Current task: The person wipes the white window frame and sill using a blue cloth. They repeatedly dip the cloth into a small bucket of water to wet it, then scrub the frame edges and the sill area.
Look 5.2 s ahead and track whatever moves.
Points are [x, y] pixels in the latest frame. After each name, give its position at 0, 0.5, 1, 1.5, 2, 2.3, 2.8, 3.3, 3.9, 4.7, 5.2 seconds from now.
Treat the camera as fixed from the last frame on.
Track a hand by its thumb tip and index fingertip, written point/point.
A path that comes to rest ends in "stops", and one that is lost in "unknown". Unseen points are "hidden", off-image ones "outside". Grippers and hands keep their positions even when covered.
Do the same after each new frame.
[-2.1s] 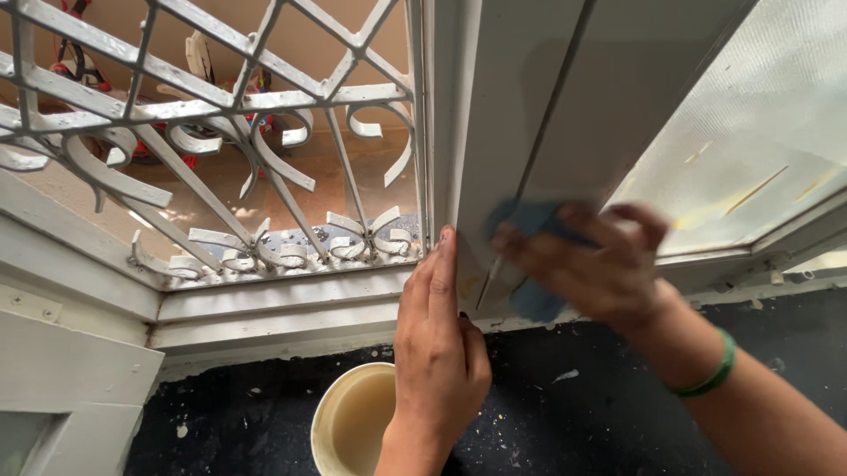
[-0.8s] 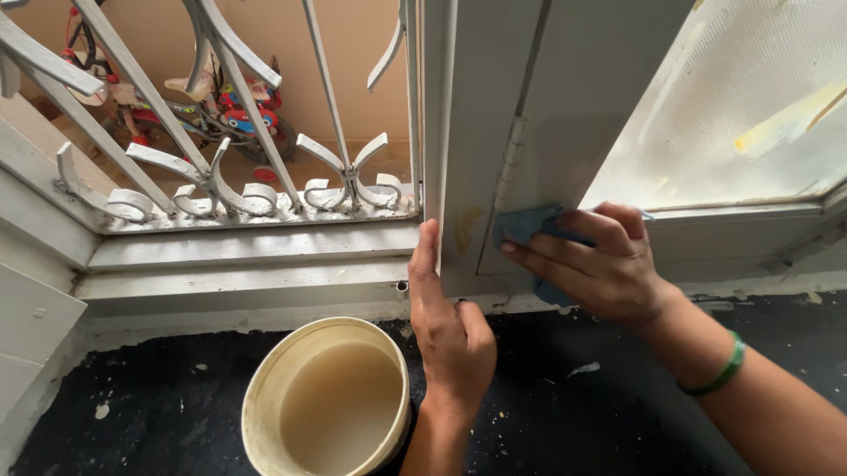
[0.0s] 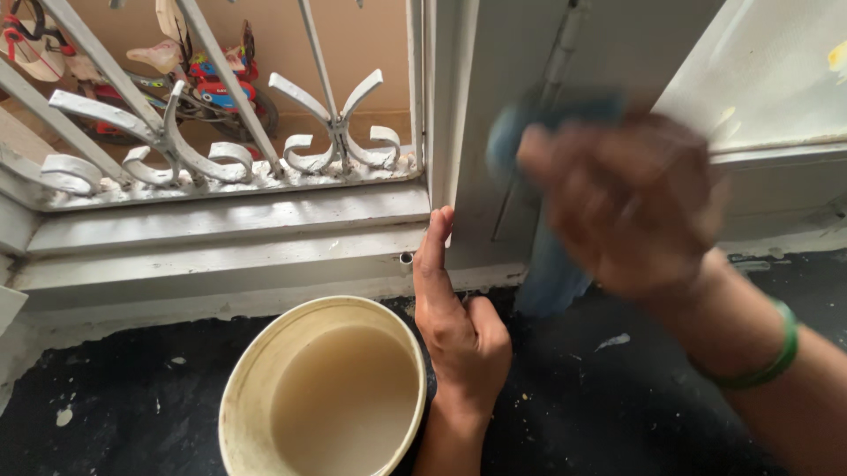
blue cloth: [549, 198] [479, 216] [651, 152] [568, 271] [522, 260] [573, 276] [467, 238] [414, 231] [703, 311] [719, 285] [683, 209]
left hand: [466, 302]/[434, 212] [461, 307]/[419, 234] [478, 319]/[458, 239] [471, 320]/[449, 240] [463, 322]/[429, 243] [465, 323]/[432, 243] [407, 306]/[378, 246] [439, 328]/[400, 249] [668, 337]/[652, 279] [639, 270]/[638, 234] [583, 266]/[586, 209]
right hand: [533, 179]/[516, 146] [499, 259]/[459, 226] [629, 194]/[616, 168] [574, 295]/[553, 282] [528, 293]/[489, 273] [574, 292]/[543, 273] [456, 189]/[444, 146] [450, 275]/[434, 248] [725, 286]/[733, 257] [757, 271]/[767, 271] [668, 245]/[697, 213]

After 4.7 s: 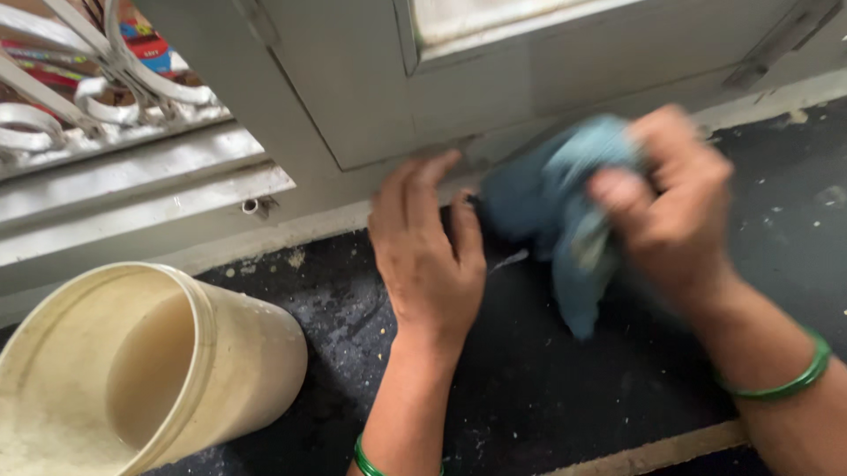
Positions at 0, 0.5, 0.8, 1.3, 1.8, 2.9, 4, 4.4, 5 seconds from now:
blue cloth: [566, 198] [520, 110] [473, 139] [571, 121] [495, 126] [559, 107] [575, 144] [483, 182] [708, 65]
left hand: [463, 196]/[448, 153] [420, 198]/[399, 129] [412, 205]/[402, 125] [403, 191]/[414, 129] [436, 202]/[442, 127] [455, 224]/[445, 129] [426, 219]/[428, 149] [437, 216]/[443, 152] [443, 216]/[436, 130]
right hand: [601, 176]/[618, 174] [511, 158]/[535, 113] [498, 169]/[495, 131] [577, 161]/[588, 135] [468, 189]/[449, 152] [582, 156]/[579, 94] [525, 216]/[582, 157] [491, 208]/[481, 195] [678, 105]/[750, 67]

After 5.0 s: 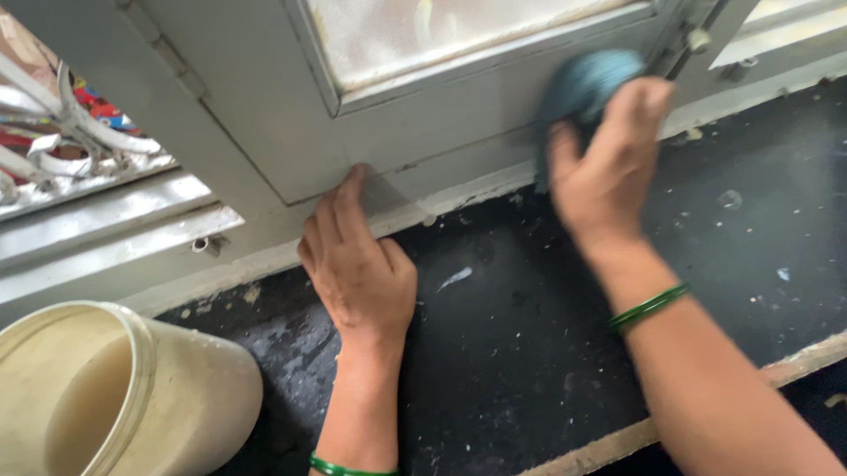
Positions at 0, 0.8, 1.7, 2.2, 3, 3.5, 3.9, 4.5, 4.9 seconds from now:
blue cloth: [585, 99] outside outside outside [742, 58] outside outside outside outside
left hand: [375, 242]/[357, 171] [422, 211]/[424, 101] outside outside outside outside outside outside outside
right hand: [569, 132]/[616, 99] [593, 68]/outside outside outside outside outside outside outside outside

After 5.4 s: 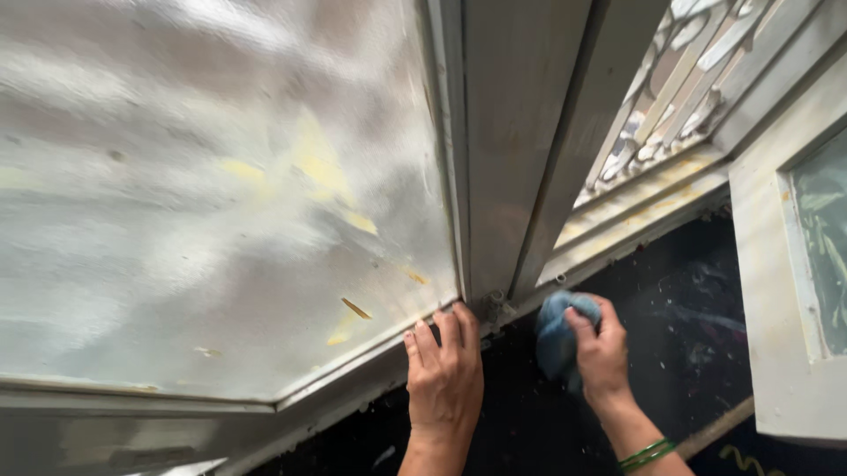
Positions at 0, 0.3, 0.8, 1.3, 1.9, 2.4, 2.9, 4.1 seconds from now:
blue cloth: [561, 331] [535, 325] [521, 329] [519, 330] [539, 298] [528, 306] [527, 291] [520, 302]
left hand: [458, 335]/[451, 305] [456, 330]/[449, 304] [461, 325]/[452, 300] [465, 326]/[455, 300] [453, 321]/[450, 323] [453, 318]/[453, 329] [448, 322]/[450, 330] [462, 328]/[448, 310]
right hand: [567, 312]/[566, 299] [542, 315]/[547, 301] [526, 319]/[527, 314] [527, 311]/[530, 301] [544, 286]/[556, 278] [535, 284]/[547, 283] [532, 266]/[558, 261] [521, 304]/[528, 277]

